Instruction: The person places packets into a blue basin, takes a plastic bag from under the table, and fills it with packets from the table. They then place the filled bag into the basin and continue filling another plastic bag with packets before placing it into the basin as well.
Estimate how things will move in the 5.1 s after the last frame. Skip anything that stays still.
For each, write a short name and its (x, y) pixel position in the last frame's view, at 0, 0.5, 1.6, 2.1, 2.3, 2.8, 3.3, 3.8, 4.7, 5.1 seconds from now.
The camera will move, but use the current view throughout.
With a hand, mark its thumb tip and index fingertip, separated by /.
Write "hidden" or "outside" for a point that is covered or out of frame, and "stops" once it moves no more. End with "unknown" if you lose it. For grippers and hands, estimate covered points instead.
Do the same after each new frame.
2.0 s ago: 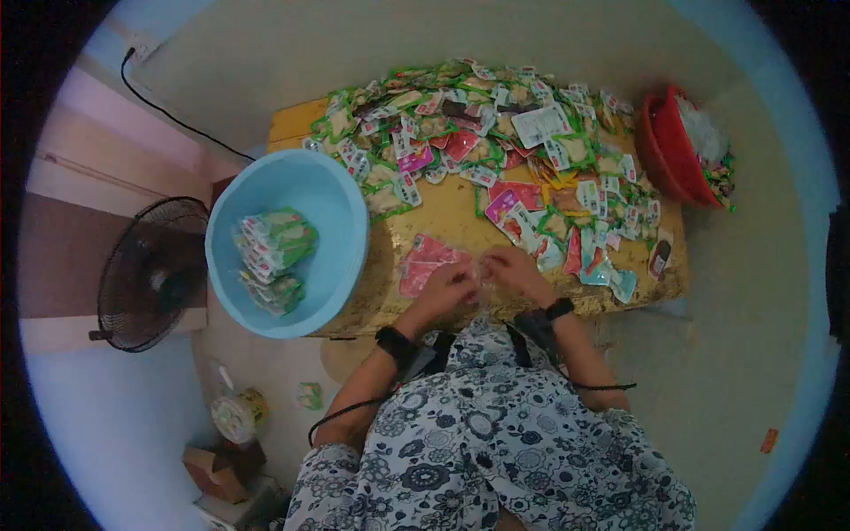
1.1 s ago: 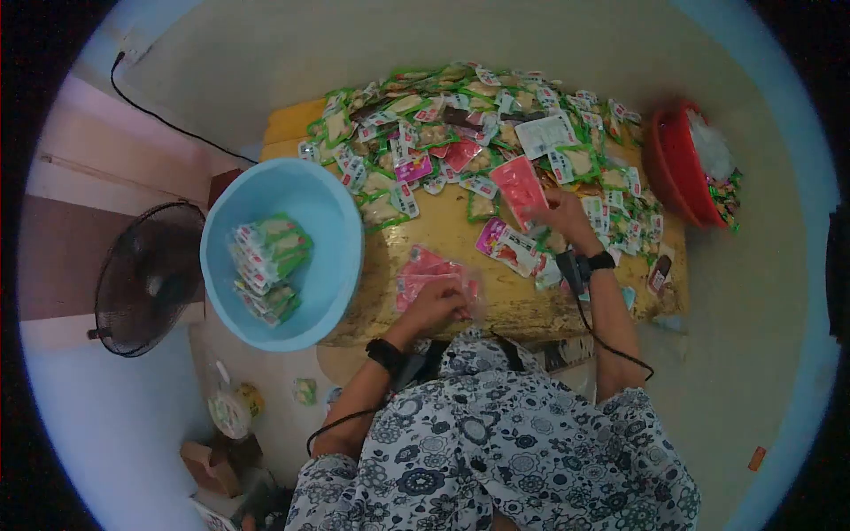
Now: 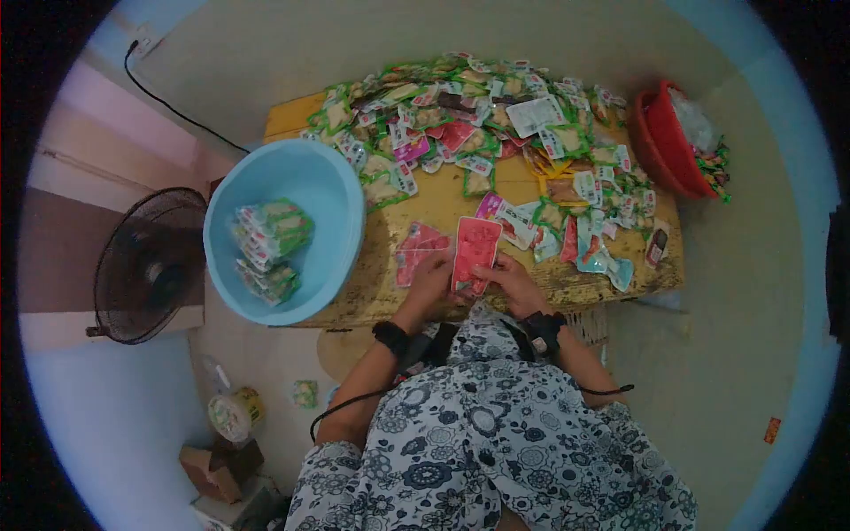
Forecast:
clear plastic bag of red packets: (425, 256) (430, 255) (439, 254) (445, 250) (447, 249) (449, 251) (456, 253) (459, 247) (452, 242) (451, 244)
red snack packet: (475, 255) (489, 255) (460, 251) (448, 238) (452, 240) (452, 232) hidden hidden hidden hidden
left hand: (455, 258)/(462, 263) (462, 263)/(464, 262) (488, 274)/(485, 275) (442, 251)/(441, 232) (440, 253)/(442, 223) (444, 247)/(434, 217) (443, 248)/(440, 218) (444, 248)/(441, 212) (448, 260)/(447, 222) (448, 258)/(445, 221)
right hand: (478, 271)/(474, 259) (484, 271)/(483, 261) (478, 260)/(470, 255) (477, 241)/(466, 232) (467, 250)/(461, 232) (467, 265)/(473, 268) (479, 268)/(482, 263) (496, 237)/(496, 241) (462, 133)/(465, 137) (444, 131)/(447, 134)

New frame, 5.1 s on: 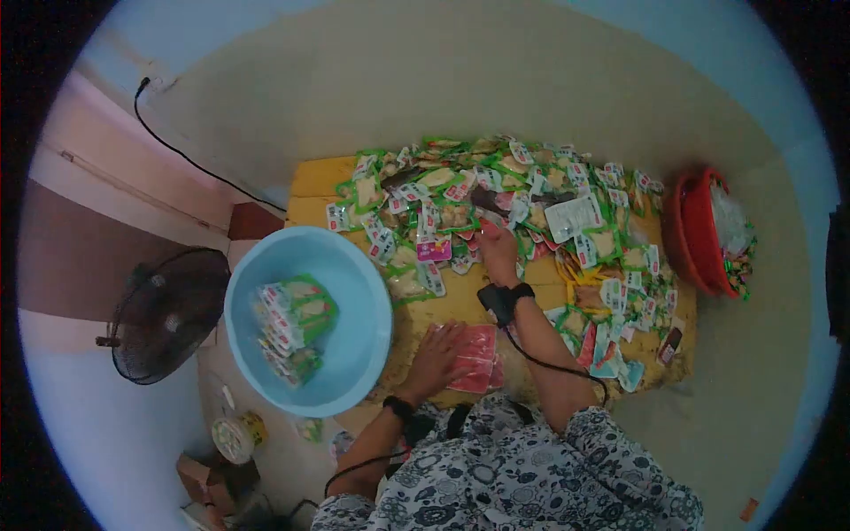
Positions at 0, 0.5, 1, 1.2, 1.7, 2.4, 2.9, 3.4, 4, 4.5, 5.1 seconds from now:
clear plastic bag of red packets: (473, 358) (473, 360) (469, 361) (472, 360) (481, 365) (479, 378) (474, 366) (479, 366) (475, 359) (484, 374) (469, 378)
red snack packet: (489, 231) (485, 230) (481, 227) (498, 249) (583, 321) (527, 399) (559, 367) (554, 386) (547, 378) (525, 377) (466, 369)
red snack packet: hidden hidden hidden (475, 251) (525, 318) stops
left hand: (469, 369)/(470, 334) (468, 367)/(468, 335) (469, 370)/(467, 335) (469, 367)/(467, 335) (471, 362)/(472, 332) (515, 403)/(516, 386) (496, 391)/(483, 381) (520, 391)/(501, 382) (504, 377)/(499, 374) (520, 395)/(513, 388) (515, 402)/(510, 389)
right hand: (477, 232)/(480, 233) (473, 238)/(476, 241) (462, 234)/(463, 235) (500, 259)/(497, 265) (585, 342)/(576, 346) (551, 407)/(544, 399) (578, 377)/(574, 368) (571, 390)/(565, 381) (568, 382)/(560, 375) (544, 377)/(535, 369) (490, 380)/(480, 372)

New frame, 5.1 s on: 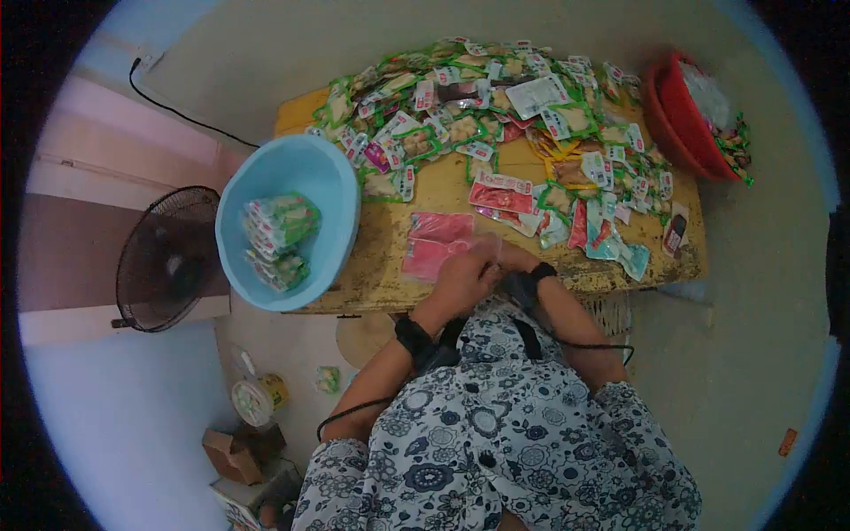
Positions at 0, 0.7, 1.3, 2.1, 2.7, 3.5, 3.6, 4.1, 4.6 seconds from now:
red snack packet: (502, 194) (499, 193) (517, 189) (507, 272) (529, 267) (452, 238) (447, 237) (443, 232) hidden
left hand: (496, 270)/(490, 260) (481, 265)/(474, 264) (479, 268)/(471, 266) (498, 284)/(494, 267) (500, 271)/(476, 264) (495, 273)/(490, 267) (495, 276)/(490, 269) (470, 276)/(472, 266) (458, 238)/(462, 207)
right hand: (475, 265)/(464, 257) (511, 208)/(512, 180) (537, 195)/(535, 198) (518, 268)/(518, 258) (547, 266)/(543, 262) (474, 246)/(469, 241) (465, 242)/(466, 242) (493, 239)/(491, 237) (483, 258)/(494, 242)

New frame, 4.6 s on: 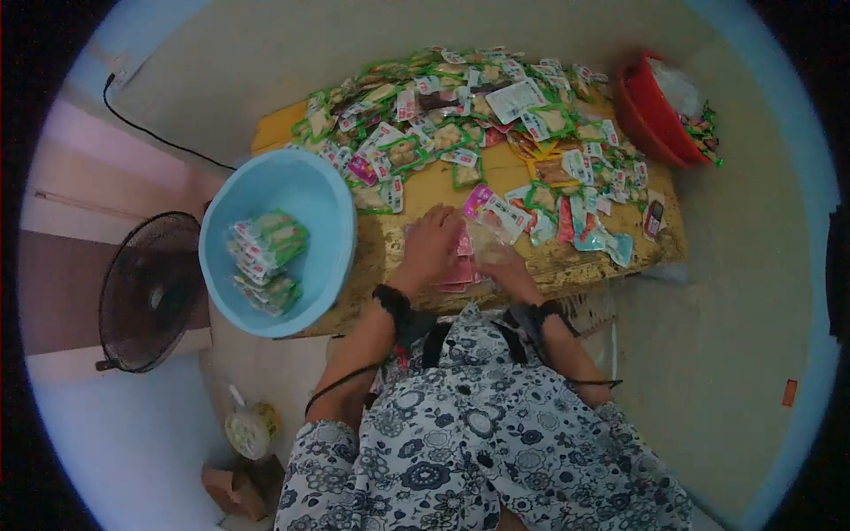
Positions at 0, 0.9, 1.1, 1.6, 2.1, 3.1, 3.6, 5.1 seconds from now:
clear plastic bag of red packets: (452, 258) (424, 267) (427, 250) (427, 242) (438, 251) (472, 247) (458, 251) (443, 248)
left hand: (456, 244)/(457, 213) (420, 278)/(416, 250) (414, 257)/(419, 239) (409, 234)/(411, 227) (408, 258)/(409, 255) (461, 240)/(458, 220) (422, 256)/(418, 246) (425, 272)/(410, 233)
right hand: (479, 262)/(486, 245) (458, 259)/(458, 247) (461, 235)/(461, 222) (456, 211)/(455, 197) (476, 224)/(479, 218) (485, 224)/(484, 219) (489, 225)/(490, 218) (495, 214)/(491, 209)

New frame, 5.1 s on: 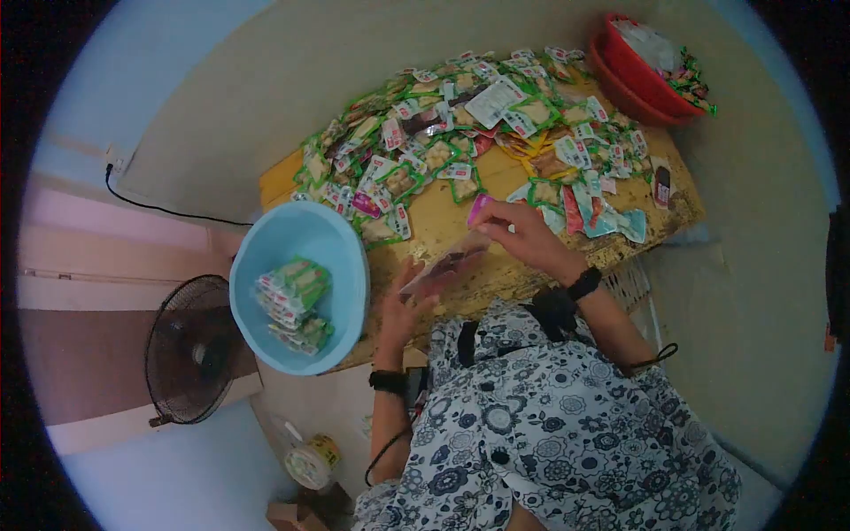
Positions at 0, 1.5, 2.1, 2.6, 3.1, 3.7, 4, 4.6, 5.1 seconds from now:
clear plastic bag of red packets: (446, 269) (440, 274) (441, 281) (446, 277) (446, 276) (448, 267) (452, 277) (470, 282) (454, 276)
left hand: (436, 293)/(416, 259) (447, 295)/(435, 275) (409, 299)/(413, 291) (402, 293)/(407, 282) (400, 293)/(406, 288) (403, 272)/(411, 274) (414, 275)/(408, 268) (458, 303)/(464, 274) (436, 281)/(437, 276)
right hand: (485, 229)/(481, 225) (474, 233)/(473, 231) (474, 246)/(473, 242) (482, 243)/(477, 240) (484, 245)/(476, 244) (478, 232)/(482, 231) (482, 248)/(486, 249) (477, 248)/(481, 249) (494, 243)/(496, 241)

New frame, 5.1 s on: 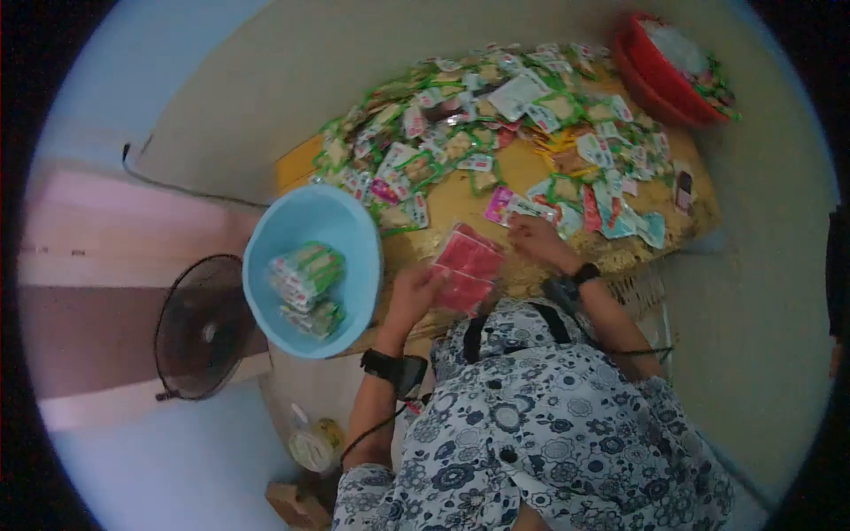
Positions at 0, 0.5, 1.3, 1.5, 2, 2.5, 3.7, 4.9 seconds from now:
clear plastic bag of red packets: (466, 269) (288, 265) (310, 255) (311, 254) stops
empty clear plastic bag: hidden hidden hidden hidden hidden hidden (519, 255) (459, 279)
left hand: (447, 273)/(448, 269) (261, 291)/(266, 295) (292, 266)/(270, 249) (290, 266)/(266, 247) (341, 273)/(330, 255) (409, 264)/(408, 246) (434, 273)/(438, 262) (425, 283)/(407, 257)
right hand: (509, 239)/(511, 237) (537, 252)/(537, 254) (539, 259)/(541, 258) (530, 263)/(534, 263) (579, 280)/(578, 281) (566, 315)/(564, 323) (560, 269)/(572, 273) (457, 255)/(441, 258)

